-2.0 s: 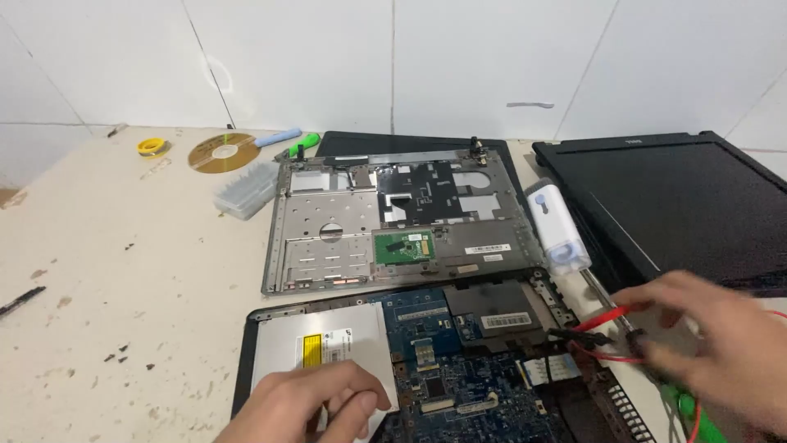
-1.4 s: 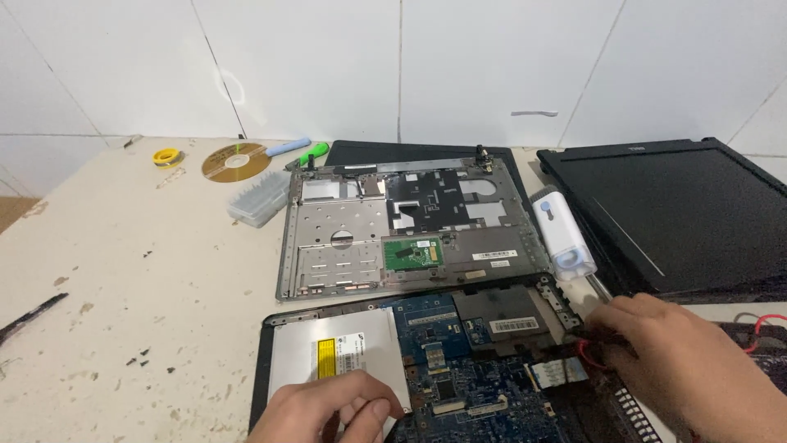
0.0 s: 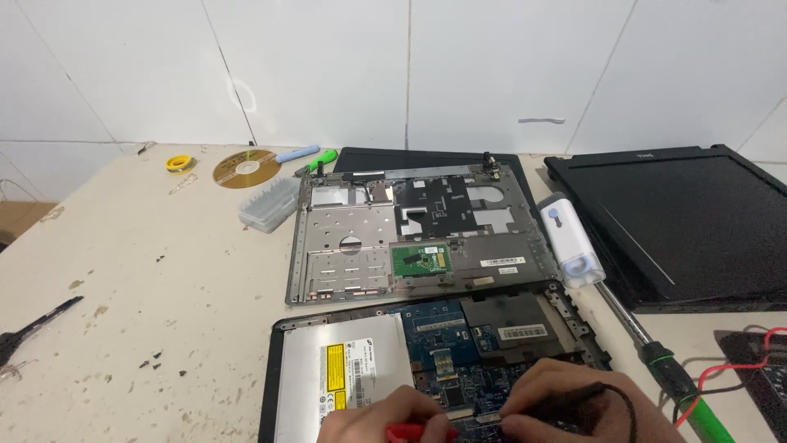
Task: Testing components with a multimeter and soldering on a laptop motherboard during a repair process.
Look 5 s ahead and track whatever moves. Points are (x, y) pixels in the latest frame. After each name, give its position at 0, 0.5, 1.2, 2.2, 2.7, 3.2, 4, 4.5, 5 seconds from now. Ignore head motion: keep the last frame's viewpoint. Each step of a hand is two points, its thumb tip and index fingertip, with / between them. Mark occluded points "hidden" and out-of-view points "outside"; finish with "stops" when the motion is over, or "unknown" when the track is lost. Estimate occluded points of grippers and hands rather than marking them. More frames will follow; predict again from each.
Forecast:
red multimeter probe: (412, 433) (411, 434) outside (424, 433) stops
black multimeter probe: (559, 401) (536, 402) stops
left hand: (447, 417)/(433, 412) (446, 423)/(436, 425) outside/(449, 441) (445, 434)/outside (446, 437)/outside (445, 435)/outside (447, 435)/outside (449, 432)/outside (446, 433)/outside
right hand: (505, 427)/(499, 419) (490, 416)/(492, 419) (492, 409)/(490, 412) (496, 409)/(498, 419) (493, 411)/(501, 422) stops

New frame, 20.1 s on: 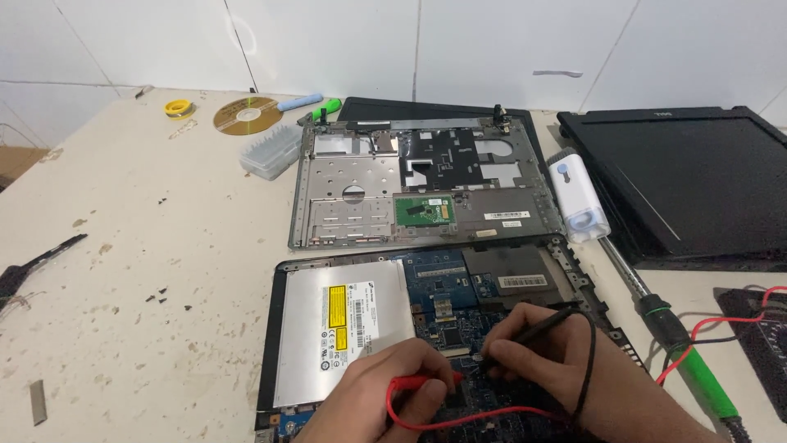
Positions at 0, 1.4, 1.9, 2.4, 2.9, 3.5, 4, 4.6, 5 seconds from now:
right hand: (489, 347)/(489, 356) (490, 346)/(491, 358) (489, 345)/(492, 358) (489, 347)/(491, 358) (491, 344)/(493, 357) (489, 344)/(493, 356) (490, 342)/(493, 357) (484, 360)/(492, 372) (486, 346)/(494, 367)

